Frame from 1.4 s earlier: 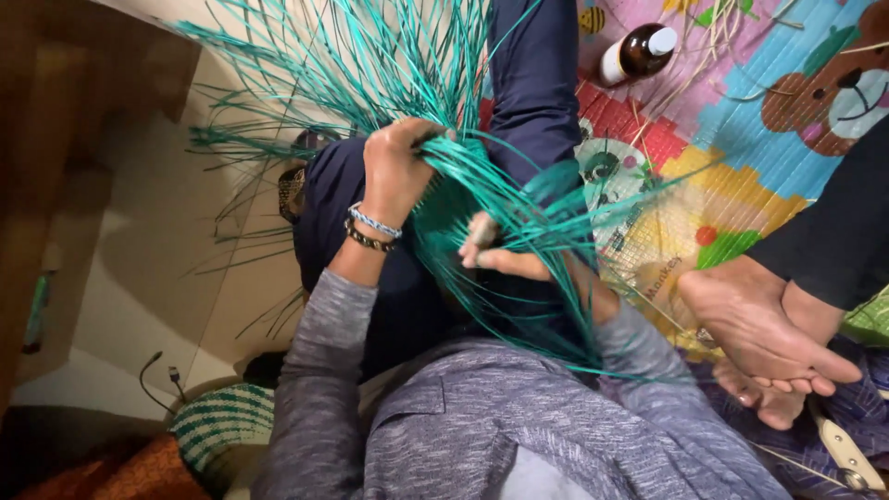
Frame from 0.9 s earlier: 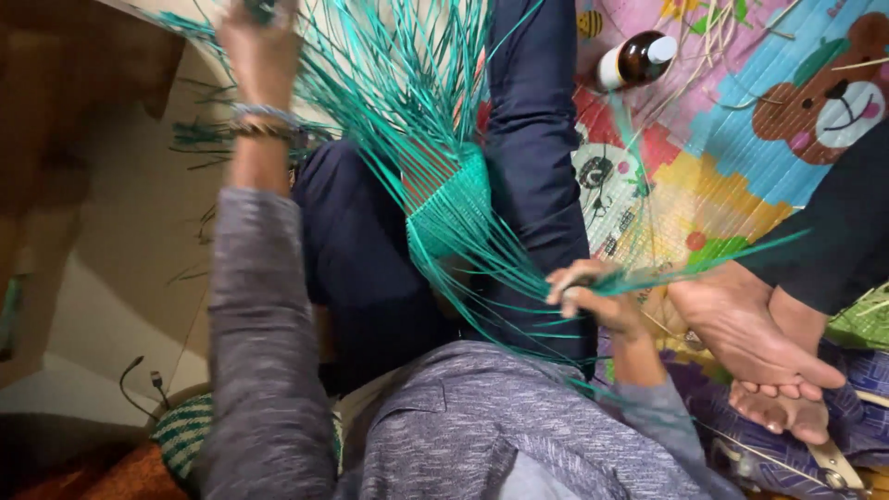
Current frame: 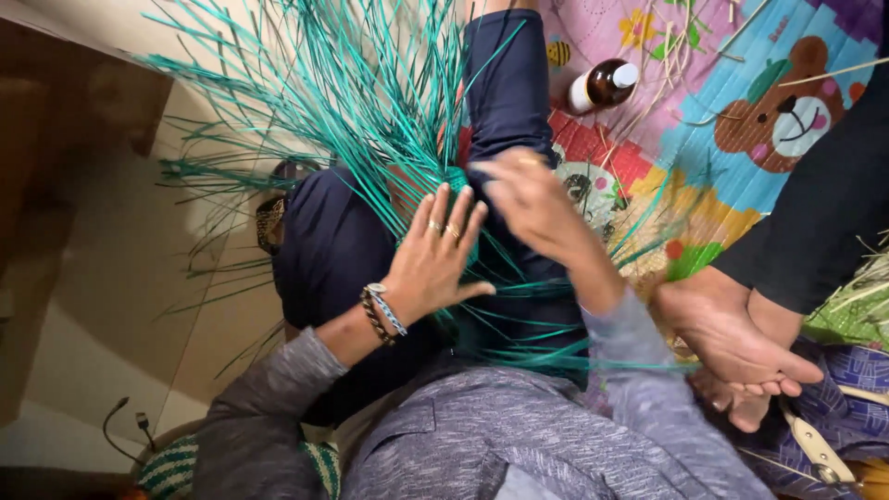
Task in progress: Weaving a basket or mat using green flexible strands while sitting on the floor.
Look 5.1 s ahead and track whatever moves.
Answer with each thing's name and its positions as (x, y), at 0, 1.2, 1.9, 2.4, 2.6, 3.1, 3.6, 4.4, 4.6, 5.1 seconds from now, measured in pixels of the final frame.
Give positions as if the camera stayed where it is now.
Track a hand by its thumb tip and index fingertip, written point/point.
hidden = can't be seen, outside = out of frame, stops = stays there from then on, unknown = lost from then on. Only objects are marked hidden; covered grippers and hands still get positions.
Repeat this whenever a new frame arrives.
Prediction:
partly woven green basket with long loose strands: (438, 215) (437, 226) (427, 227) (428, 226) (432, 225) (430, 219) (426, 220) (424, 225) (429, 226) (419, 232)
left hand: (493, 293)/(483, 203) (421, 183)/(427, 177) (393, 243)/(395, 235) (387, 249)/(392, 242) (389, 250)/(392, 246) (390, 249)/(393, 246) (391, 246)/(393, 230) (390, 244)/(396, 238) (393, 246)/(398, 239) (297, 221)/(289, 222)
right hand: (494, 185)/(477, 163) (440, 180)/(448, 186) (417, 252)/(435, 179) (424, 251)/(439, 190) (421, 251)/(437, 194) (416, 250)/(417, 217) (415, 244)/(400, 235) (412, 256)/(405, 257) (411, 258)/(394, 254) (367, 267)/(376, 266)

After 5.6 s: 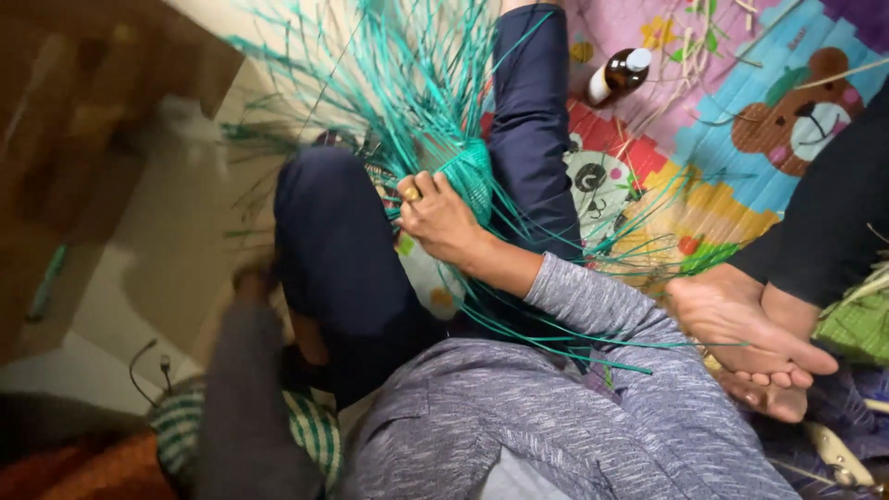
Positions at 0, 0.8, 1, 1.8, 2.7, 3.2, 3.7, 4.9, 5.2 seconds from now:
partly woven green basket with long loose strands: (454, 183) (450, 169) (451, 168) (448, 162) (445, 165) (447, 164) (445, 164) (439, 172) (445, 163)
left hand: (278, 277)/(294, 276) (420, 158)/(412, 127) (427, 156)/(428, 126) (419, 131)/(421, 123) (419, 161)/(421, 150) (426, 158)/(415, 146) (432, 157)/(418, 151) (351, 94)/(350, 91) (439, 153)/(426, 123)
right hand: (400, 220)/(412, 206) (419, 254)/(406, 222) (419, 255)/(407, 226) (422, 249)/(402, 227) (428, 246)/(399, 229) (426, 248)/(400, 230) (425, 249)/(399, 231) (421, 257)/(398, 226) (420, 250)/(397, 225)

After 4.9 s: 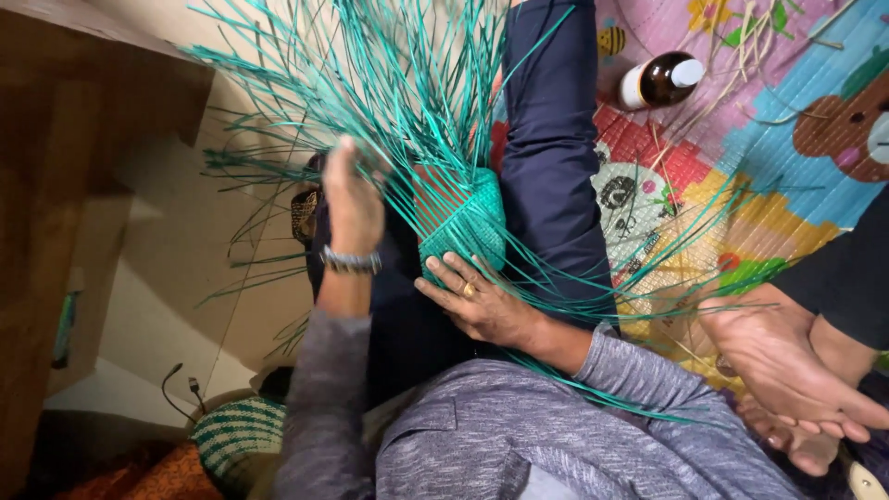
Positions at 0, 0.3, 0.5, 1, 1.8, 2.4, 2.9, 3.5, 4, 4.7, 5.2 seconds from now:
left hand: (363, 148)/(362, 145) (457, 210)/(442, 180) (451, 202)/(447, 185) (467, 200)/(454, 185) (474, 182)/(453, 176) (437, 170)/(436, 154) (400, 187)/(412, 177) (428, 239)/(416, 191) (429, 249)/(419, 204) (439, 241)/(420, 196) (441, 218)/(423, 202)
right hand: (445, 306)/(419, 283) (443, 302)/(418, 283) (444, 301)/(418, 282) (444, 299)/(418, 280) (443, 297)/(418, 277) (455, 330)/(441, 288) (502, 283)/(501, 179) (449, 250)/(431, 214) (422, 224)/(412, 216) (447, 228)/(444, 205) (459, 214)/(458, 189)

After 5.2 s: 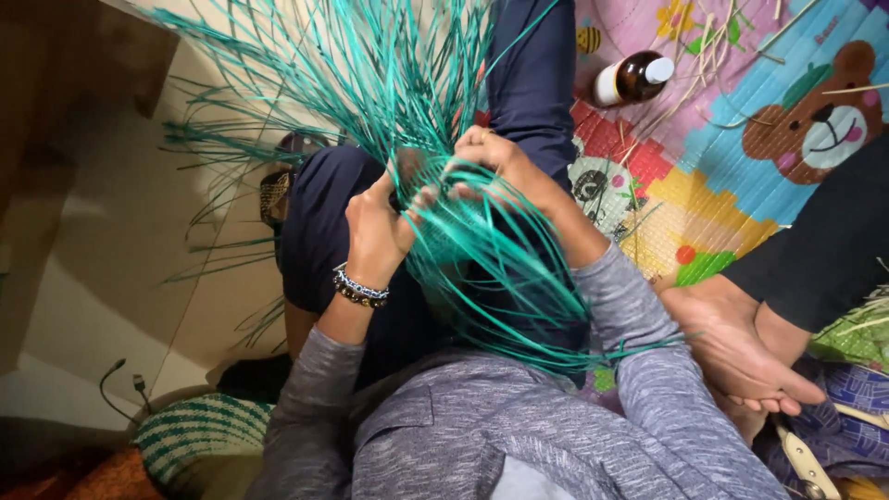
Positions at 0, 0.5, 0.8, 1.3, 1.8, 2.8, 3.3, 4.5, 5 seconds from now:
left hand: (435, 196)/(415, 181) (438, 189)/(415, 171) (444, 190)/(420, 168) (478, 200)/(477, 151) (443, 313)/(460, 297) (411, 220)/(407, 205) (417, 217)/(401, 178) (417, 215)/(409, 169) (423, 202)/(425, 191)
right hand: (451, 195)/(449, 170) (456, 184)/(455, 165) (455, 161)/(450, 151) (469, 175)/(469, 150) (418, 236)/(403, 211) (427, 234)/(428, 229) (408, 200)/(406, 187) (433, 230)/(430, 214) (433, 218)/(443, 208)

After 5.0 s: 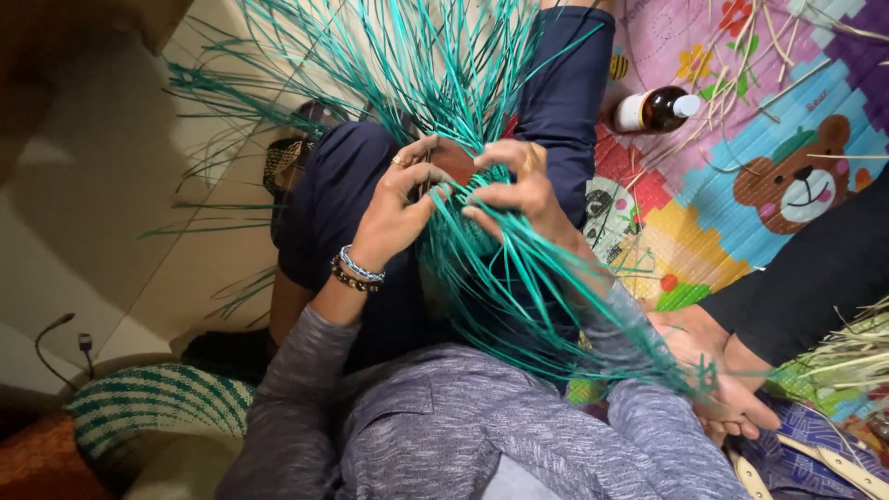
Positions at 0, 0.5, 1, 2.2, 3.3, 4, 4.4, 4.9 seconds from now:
left hand: (445, 193)/(449, 182) (436, 185)/(446, 176) (445, 197)/(444, 169) (455, 202)/(447, 175) (454, 189)/(453, 179) (457, 193)/(455, 163) (462, 193)/(459, 161) (462, 190)/(460, 177)
right hand: (459, 209)/(469, 201) (452, 228)/(451, 221) (461, 221)/(459, 192) (458, 186)/(459, 166) (466, 181)/(462, 168) (471, 171)/(466, 169) (468, 167)/(468, 165) (468, 182)/(467, 172)

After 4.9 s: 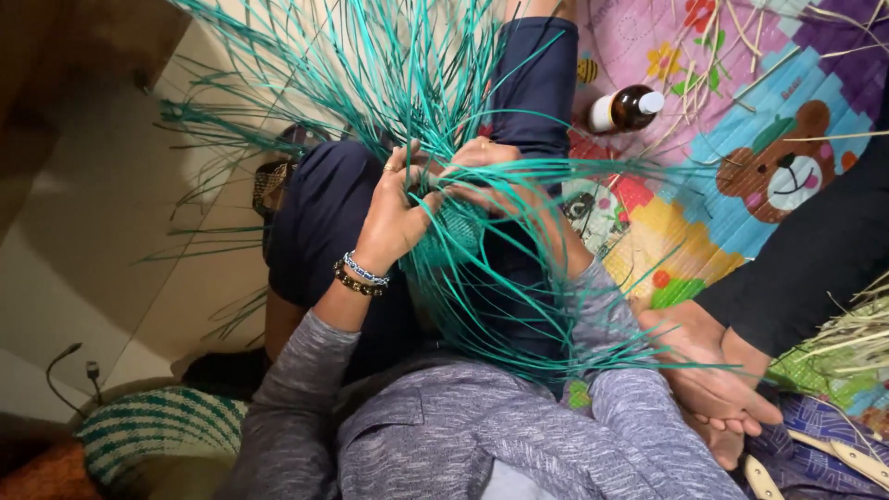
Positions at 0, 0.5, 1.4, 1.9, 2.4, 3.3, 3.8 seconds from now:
left hand: (444, 199)/(441, 186) (446, 199)/(437, 173) (449, 197)/(437, 175) (448, 193)/(439, 177) (448, 188)/(438, 180) (448, 181)/(436, 174) (441, 169)/(429, 171)
right hand: (449, 190)/(447, 180) (447, 170)/(449, 170) (448, 153)/(452, 146) (466, 189)/(463, 187) (455, 179)/(457, 174) (459, 184)/(464, 176) (474, 205)/(476, 177)

